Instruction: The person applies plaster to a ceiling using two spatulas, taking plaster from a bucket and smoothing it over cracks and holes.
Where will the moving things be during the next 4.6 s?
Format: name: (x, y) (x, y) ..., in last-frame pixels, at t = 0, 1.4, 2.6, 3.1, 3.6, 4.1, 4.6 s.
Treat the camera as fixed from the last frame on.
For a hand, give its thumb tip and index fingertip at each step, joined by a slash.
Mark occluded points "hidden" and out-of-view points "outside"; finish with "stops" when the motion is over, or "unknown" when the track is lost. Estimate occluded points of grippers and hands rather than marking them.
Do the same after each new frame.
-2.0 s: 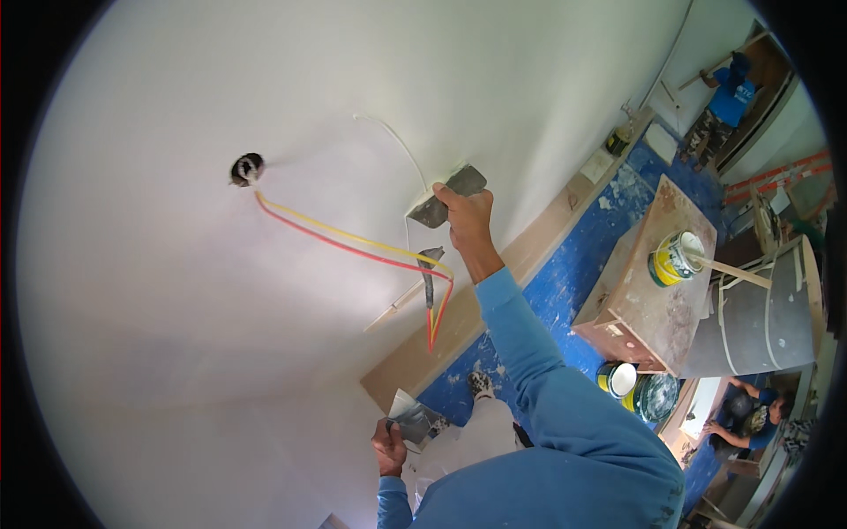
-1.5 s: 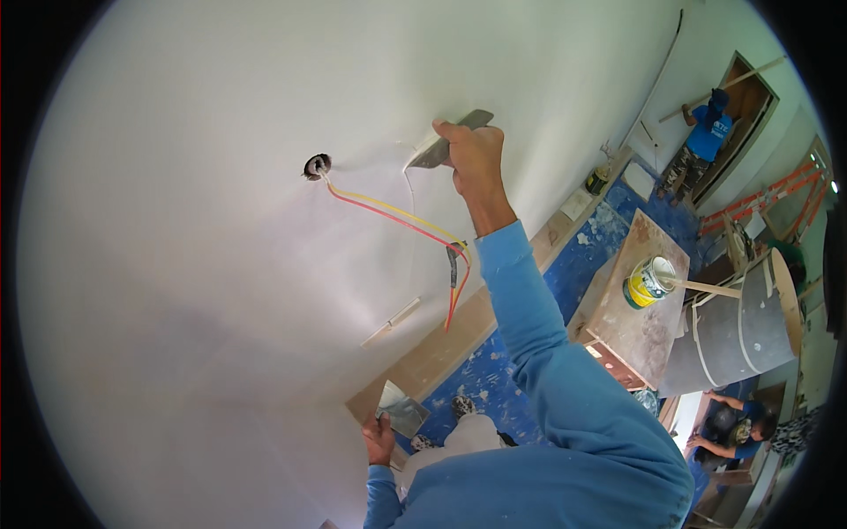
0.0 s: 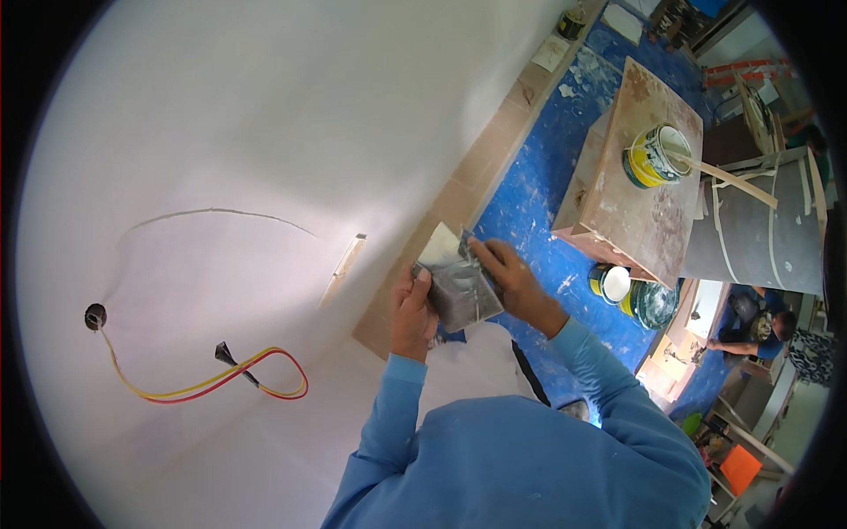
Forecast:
dark grey metal spatula: (474, 258) (702, 239) (703, 189) (721, 210) (760, 229) (765, 258) (749, 247)
shiny silver metal spatula: (454, 282) (594, 230) (608, 196) (638, 184) (663, 165) stops
long wooden stirring stick: (725, 179) (725, 179) (725, 179) (731, 181) (756, 195) (749, 221) (737, 216)
left hand: (426, 271)/(427, 251) (574, 235)/(570, 226) (594, 198)/(590, 188) (626, 182)/(624, 174) (649, 159)/(651, 156) stops
right hand: (494, 280)/(472, 243) (710, 222)/(706, 217) (702, 155)/(701, 167) (729, 160)/(721, 169) (769, 185)/(759, 192) (755, 226)/(757, 220) (738, 225)/(744, 213)

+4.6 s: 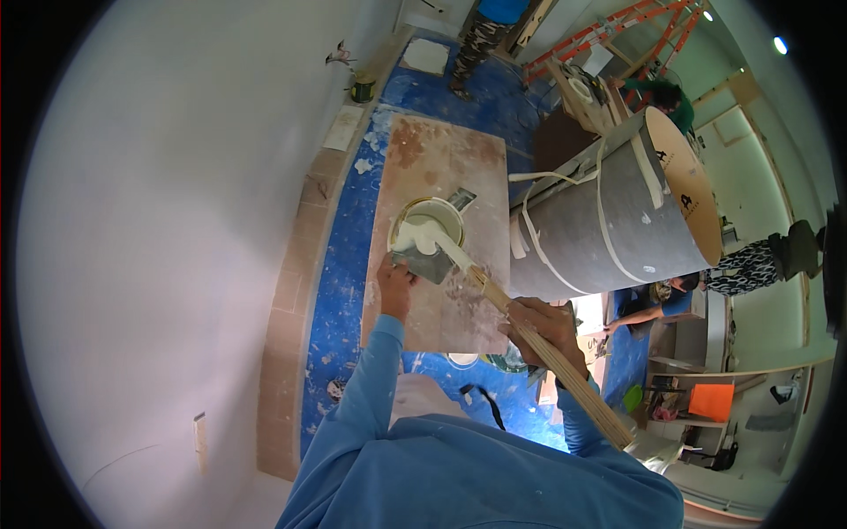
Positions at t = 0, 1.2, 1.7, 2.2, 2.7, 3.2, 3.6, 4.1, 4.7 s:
dark grey metal spatula: (529, 352) (503, 326) (485, 363) (470, 303) (453, 250) (449, 232) (473, 212) (469, 212) (434, 215)
shiny silver metal spatula: (422, 254) (421, 239) (416, 238) (411, 238) (407, 233) (425, 228) (414, 235) (377, 226) (367, 255)
long wooden stirring stick: (510, 308) (519, 216) stops
left hand: (404, 259)/(405, 248) (397, 241)/(404, 228) (396, 258)/(403, 243) (394, 252)/(397, 240) (389, 249)/(385, 236) (400, 252)/(413, 232) (394, 239)/(399, 228) (373, 230)/(394, 236) (351, 260)/(362, 258)
right hand: (506, 329)/(511, 311) (483, 281)/(488, 277) (498, 328)/(480, 354) (473, 284)/(466, 276) (463, 243)/(456, 237) (460, 230)/(455, 217) (489, 211)/(481, 194) (483, 216)/(473, 202) (454, 214)/(442, 200)

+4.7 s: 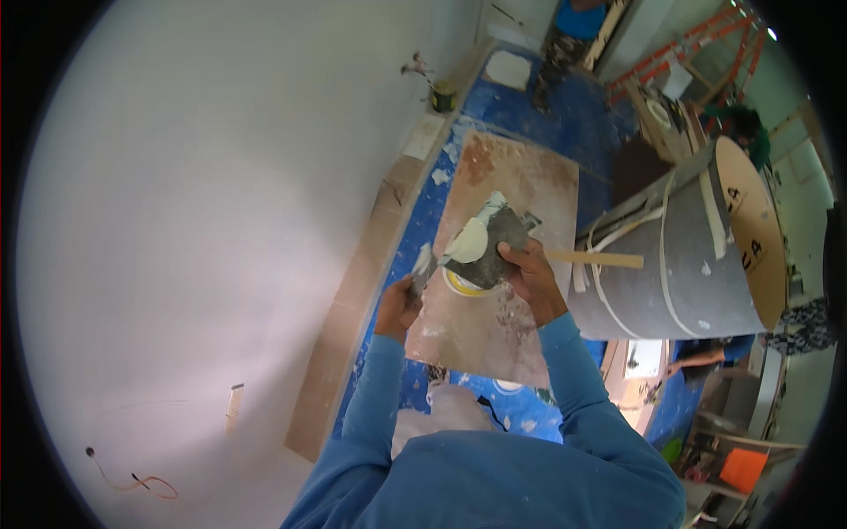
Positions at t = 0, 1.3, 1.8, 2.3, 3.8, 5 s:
dark grey metal spatula: (484, 243) (287, 430) (233, 480) (244, 445) (239, 378) (121, 411)
shiny silver metal spatula: (422, 271) (261, 497) (246, 501) (240, 500) (264, 507) (240, 502)
left hand: (406, 273)/(417, 273) (260, 512)/(253, 496) (251, 507)/(234, 498) (238, 511)/(235, 506) (259, 516)/(257, 509) (234, 510)/(231, 501)
right hand: (504, 245)/(495, 228) (284, 432)/(274, 412) (232, 481)/(223, 467) (248, 450)/(236, 432) (233, 379)/(236, 368) (109, 404)/(116, 407)

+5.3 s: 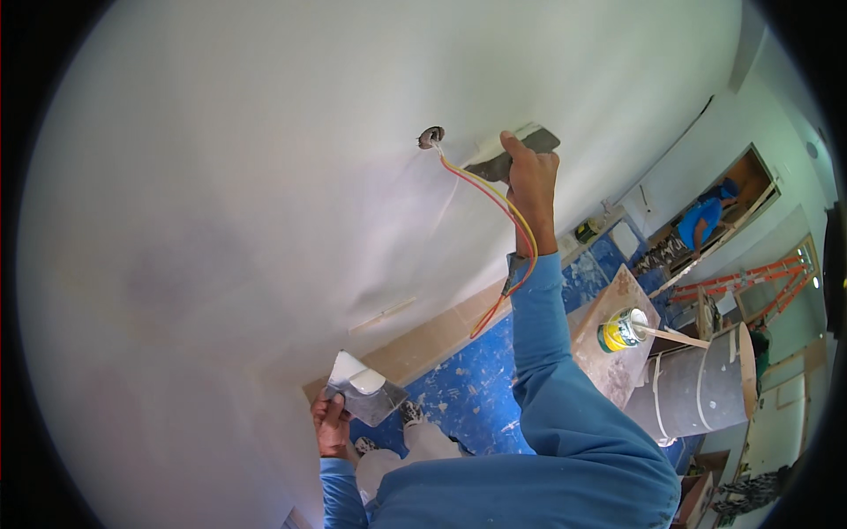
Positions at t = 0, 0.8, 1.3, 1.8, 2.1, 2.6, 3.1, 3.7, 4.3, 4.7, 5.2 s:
dark grey metal spatula: (510, 153) (546, 274) (550, 360) (539, 363) (535, 350) (504, 371) (405, 377) (407, 336) (392, 311) (393, 310) (412, 278)
shiny silver metal spatula: (364, 389) (417, 367) (499, 368) (522, 379) (505, 368) (418, 368) (380, 381) (323, 410) (334, 434) (333, 433) (336, 423)
left hand: (338, 396)/(339, 383) (388, 372)/(391, 355) (471, 366)/(481, 350) (499, 368)/(503, 350) (478, 364)/(478, 348) (396, 377)/(397, 364) (355, 392)/(367, 369) (306, 419)/(305, 412) (315, 439)/(312, 433) (313, 435)/(314, 432) (315, 428)/(316, 422)
right hand: (508, 132)/(506, 144) (549, 274)/(555, 260) (549, 375)/(553, 355) (538, 383)/(545, 352) (532, 369)/(529, 355) (512, 369)/(499, 356) (408, 371)/(398, 353) (414, 337)/(411, 326) (397, 311)/(395, 307) (395, 306)/(395, 301) (411, 271)/(415, 267)

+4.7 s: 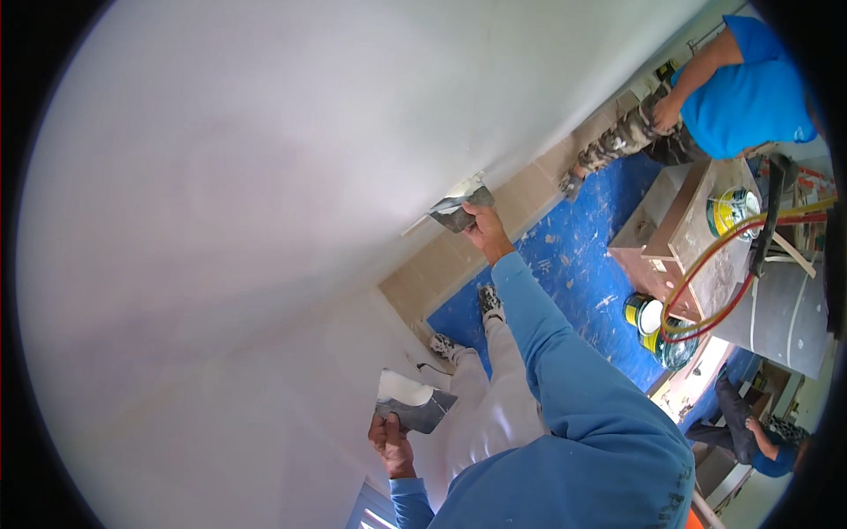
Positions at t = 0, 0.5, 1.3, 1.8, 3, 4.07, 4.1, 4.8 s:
dark grey metal spatula: (462, 206) (479, 177) (593, 14) outside (404, 338) (426, 341) (430, 330) (437, 263)
shiny silver metal spatula: (413, 402) (413, 395) (413, 402) (414, 396) (386, 405) (356, 417) (361, 420) (411, 447)
left hand: (390, 415)/(391, 405) (390, 410)/(391, 397) (384, 419)/(386, 397) (384, 416)/(385, 395) (345, 415)/(337, 393) (347, 432)/(343, 420) (352, 437)/(348, 426) (392, 460)/(390, 450)
right hand: (463, 201)/(461, 192) (476, 169)/(481, 158) outside outside (445, 350)/(394, 332) (436, 348)/(424, 322) (441, 336)/(432, 314) (442, 263)/(437, 249)

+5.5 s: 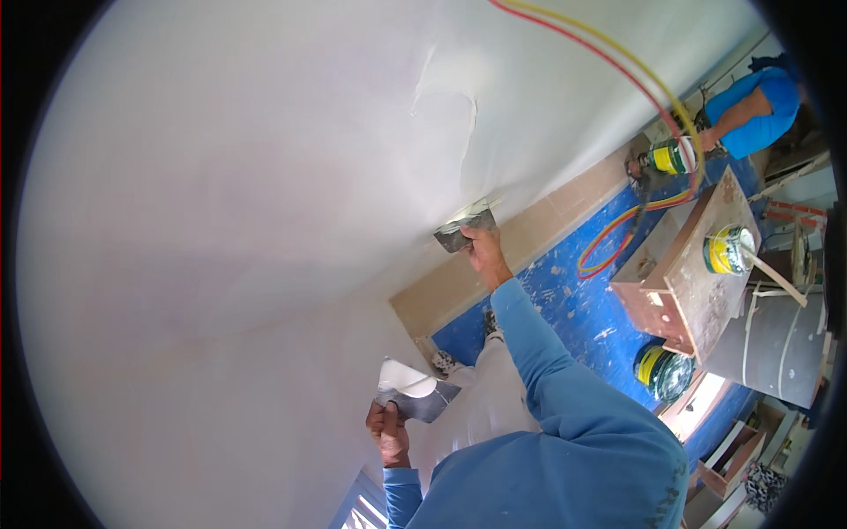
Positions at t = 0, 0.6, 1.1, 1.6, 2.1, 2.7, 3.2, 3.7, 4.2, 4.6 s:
dark grey metal spatula: (466, 226) (509, 163) (481, 120) (369, 240) (444, 379) (496, 250) (423, 329) (469, 271) (449, 241) (445, 240)
shiny silver metal spatula: (417, 391) (416, 377) (420, 367) (423, 374) (392, 321) (346, 339) (377, 347) (390, 377) (402, 393) (408, 391)
left hand: (390, 404)/(391, 395) (385, 390)/(384, 374) (387, 383)/(388, 363) (386, 390)/(385, 373) (358, 343)/(361, 319) (326, 370)/(326, 344) (363, 362)/(362, 342) (369, 391)/(364, 377) (379, 402)/(379, 389) (383, 404)/(381, 393)
right hand: (461, 225)/(462, 217) (507, 149)/(507, 135) (445, 107)/(447, 115) (430, 292)/(359, 227) (456, 366)/(379, 376) (506, 260)/(491, 230) (432, 338)/(412, 297) (472, 274)/(466, 263) (452, 242)/(451, 234) (443, 240)/(442, 230)

